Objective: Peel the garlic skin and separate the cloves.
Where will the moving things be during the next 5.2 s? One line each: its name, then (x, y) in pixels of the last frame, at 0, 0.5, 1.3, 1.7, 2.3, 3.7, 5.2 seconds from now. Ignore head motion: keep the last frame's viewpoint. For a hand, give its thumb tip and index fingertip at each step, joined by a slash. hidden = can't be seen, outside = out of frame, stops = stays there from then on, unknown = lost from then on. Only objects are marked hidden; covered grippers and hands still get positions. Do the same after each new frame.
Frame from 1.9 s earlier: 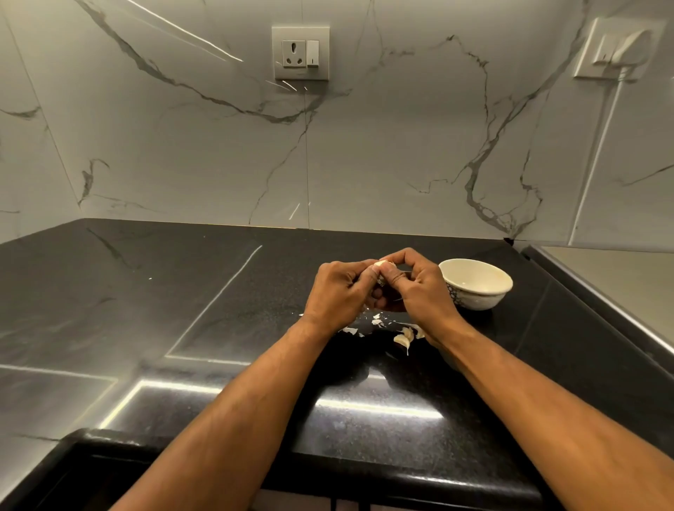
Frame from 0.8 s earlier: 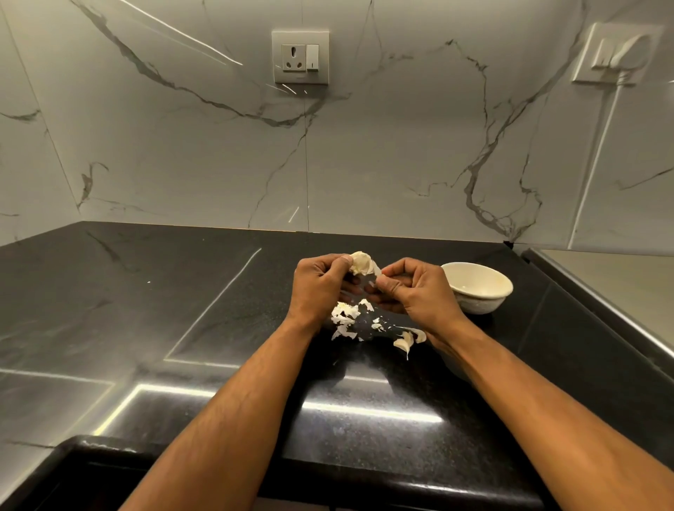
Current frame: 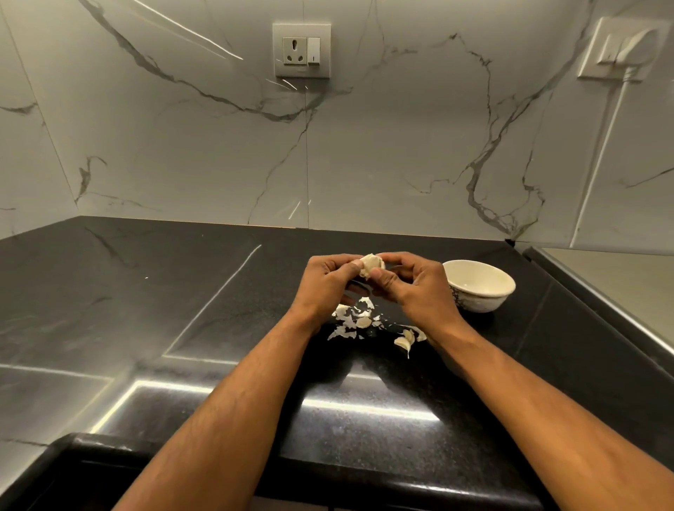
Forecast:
garlic bulb: (370, 264) (371, 266) (359, 256) (373, 268) (370, 269) (377, 275) (373, 269)
left hand: (358, 261)/(373, 260) (365, 260)/(376, 263) (351, 249)/(360, 251) (372, 265)/(375, 252) (367, 266)/(371, 259) (375, 272)/(381, 265) (368, 265)/(368, 263)
right hand: (371, 273)/(372, 258) (385, 267)/(379, 260) (373, 279)/(368, 275) (378, 267)/(378, 259) (386, 272)/(388, 261) (378, 273)/(378, 267) (373, 266)/(369, 259)

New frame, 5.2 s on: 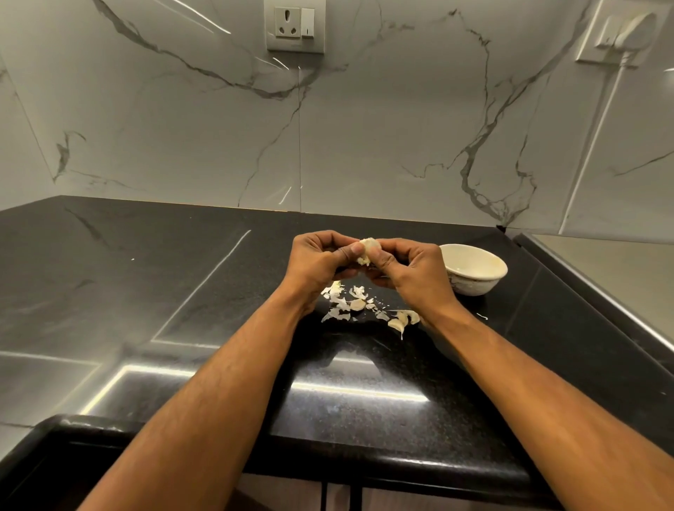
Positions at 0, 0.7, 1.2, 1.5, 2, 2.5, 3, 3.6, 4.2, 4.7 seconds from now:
garlic bulb: (368, 251) (374, 248) (372, 247) (372, 248) (371, 251) (373, 252) (364, 254) (370, 253) (370, 257) (382, 252)
left hand: (363, 247)/(363, 245) (367, 248)/(370, 245) (370, 257)/(365, 251) (367, 256)/(367, 248) (364, 256)/(365, 251) (366, 250)/(369, 247) (355, 244)/(360, 245) (361, 245)/(365, 247) (359, 256)/(364, 252) (348, 259)/(356, 244)
right hand: (368, 248)/(364, 241) (374, 248)/(372, 240) (374, 248)/(370, 237) (372, 247)/(374, 235) (380, 244)/(370, 242) (365, 262)/(370, 240) (364, 260)/(366, 240) (370, 256)/(371, 241) (370, 259)/(370, 245) (379, 254)/(379, 238)

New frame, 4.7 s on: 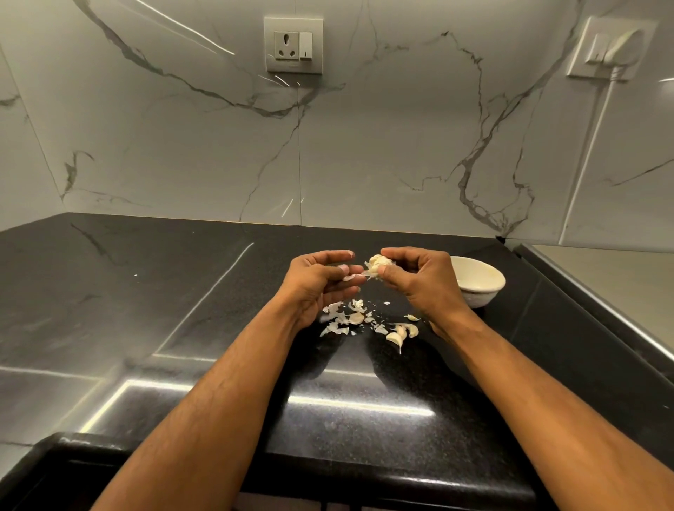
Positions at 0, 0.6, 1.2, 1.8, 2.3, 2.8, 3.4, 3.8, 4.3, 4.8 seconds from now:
garlic bulb: (379, 266) (382, 264) (406, 252) (384, 270) (380, 266) (376, 264) (379, 264) (400, 252) (416, 248) (390, 271)
left hand: (346, 273)/(354, 258) (348, 265)/(353, 263) (401, 303)/(395, 280) (376, 264)/(379, 258) (369, 265)/(371, 259) (363, 257)/(366, 252) (357, 256)/(364, 255) (362, 263)/(368, 259) (395, 292)/(397, 283) (381, 268)/(379, 264)
right hand: (376, 268)/(376, 252) (380, 262)/(382, 245) (406, 248)/(408, 233) (384, 272)/(379, 253) (374, 269)/(376, 256) (372, 266)/(374, 254) (383, 262)/(379, 249) (404, 251)/(401, 240) (419, 246)/(417, 235) (391, 268)/(385, 257)

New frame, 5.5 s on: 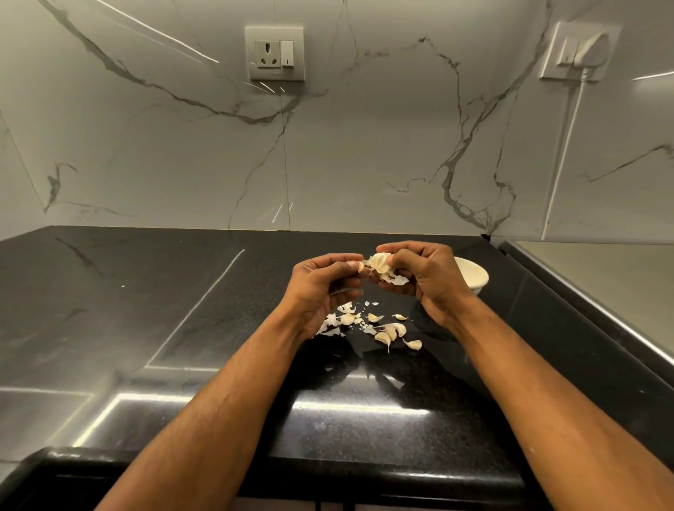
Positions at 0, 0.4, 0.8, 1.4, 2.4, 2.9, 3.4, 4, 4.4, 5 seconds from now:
garlic bulb: (381, 264) (396, 252) (389, 260) (366, 259) (360, 266) (361, 258) (363, 261) (372, 263) (384, 255) (398, 248)
garlic clove: (360, 267) (396, 298) (435, 332) stops
left hand: (358, 266)/(364, 260) (388, 293)/(388, 290) (375, 281)/(379, 277) (371, 265)/(362, 260) (357, 270)/(354, 273) (360, 260)/(354, 263) (360, 261)/(361, 251) (363, 275)/(352, 267) (363, 282)/(357, 280) (406, 300)/(404, 290)
right hand: (387, 262)/(376, 253) (402, 247)/(394, 239) (394, 257)/(385, 246) (368, 266)/(365, 264) (361, 268)/(354, 256) (363, 260)/(362, 249) (362, 261)/(363, 254) (369, 264)/(372, 254) (382, 253)/(385, 247) (397, 245)/(401, 242)

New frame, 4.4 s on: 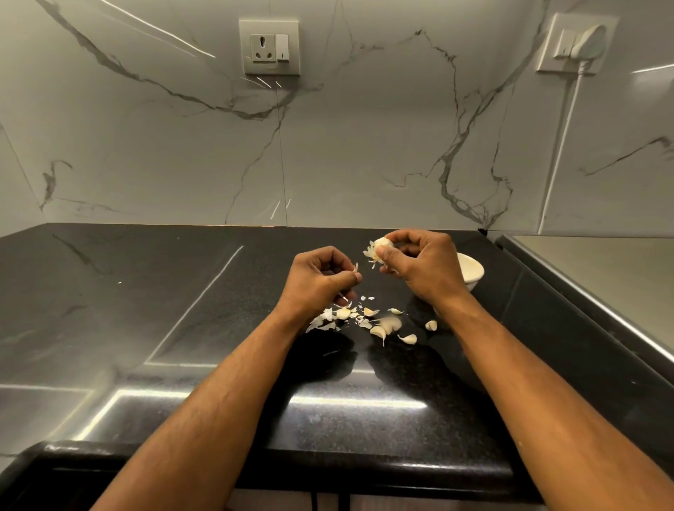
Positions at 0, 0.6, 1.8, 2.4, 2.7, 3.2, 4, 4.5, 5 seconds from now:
garlic bulb: (379, 250) (393, 242) (358, 266) (359, 269) (359, 266) (353, 269) (353, 271) (331, 254) (333, 255)
left hand: (359, 276)/(352, 275) (401, 295)/(399, 284) (355, 260)/(354, 258) (354, 260)/(354, 258) (354, 256)/(354, 257) (350, 256)/(351, 259) (350, 259)/(352, 260) (324, 241)/(326, 243) (326, 243)/(328, 243)
right hand: (377, 248)/(380, 242) (392, 239)/(396, 236) (355, 267)/(350, 257) (367, 256)/(355, 265) (368, 254)/(358, 256) (379, 267)/(378, 273) (395, 281)/(390, 283) (362, 274)/(346, 258) (363, 279)/(349, 275)

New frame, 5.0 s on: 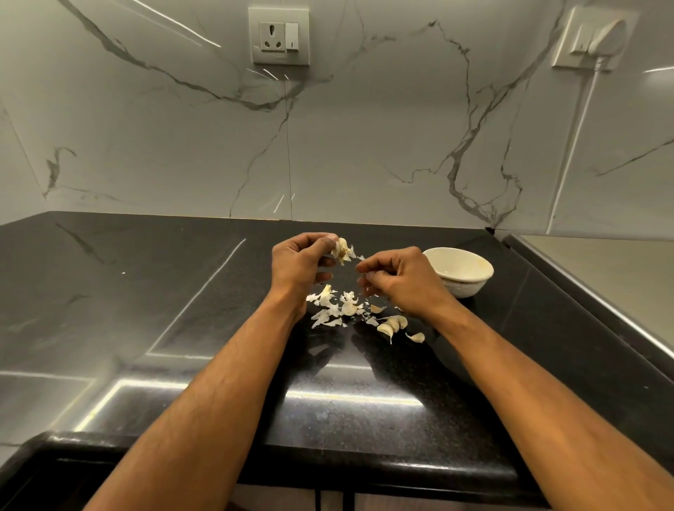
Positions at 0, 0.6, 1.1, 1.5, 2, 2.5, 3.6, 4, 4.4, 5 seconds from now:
garlic bulb: (341, 250) (345, 252) (364, 255) (359, 257) (360, 260) (358, 253) (332, 242) (353, 250) (353, 254) (359, 257)
left hand: (334, 237)/(336, 238) (337, 239)/(340, 239) (359, 250)/(359, 249) (351, 252)/(356, 252) (357, 254)/(365, 252) (349, 250)/(360, 248) (326, 239)/(333, 233) (352, 252)/(356, 245) (352, 256)/(355, 252) (353, 249)/(358, 251)
right hand: (370, 275)/(356, 270) (368, 273)/(359, 265) (360, 261)/(353, 246) (356, 254)/(350, 240) (362, 253)/(359, 249) (368, 247)/(360, 241) (349, 258)/(352, 246) (356, 255)/(358, 249) (356, 258)/(355, 248) (359, 259)/(361, 247)

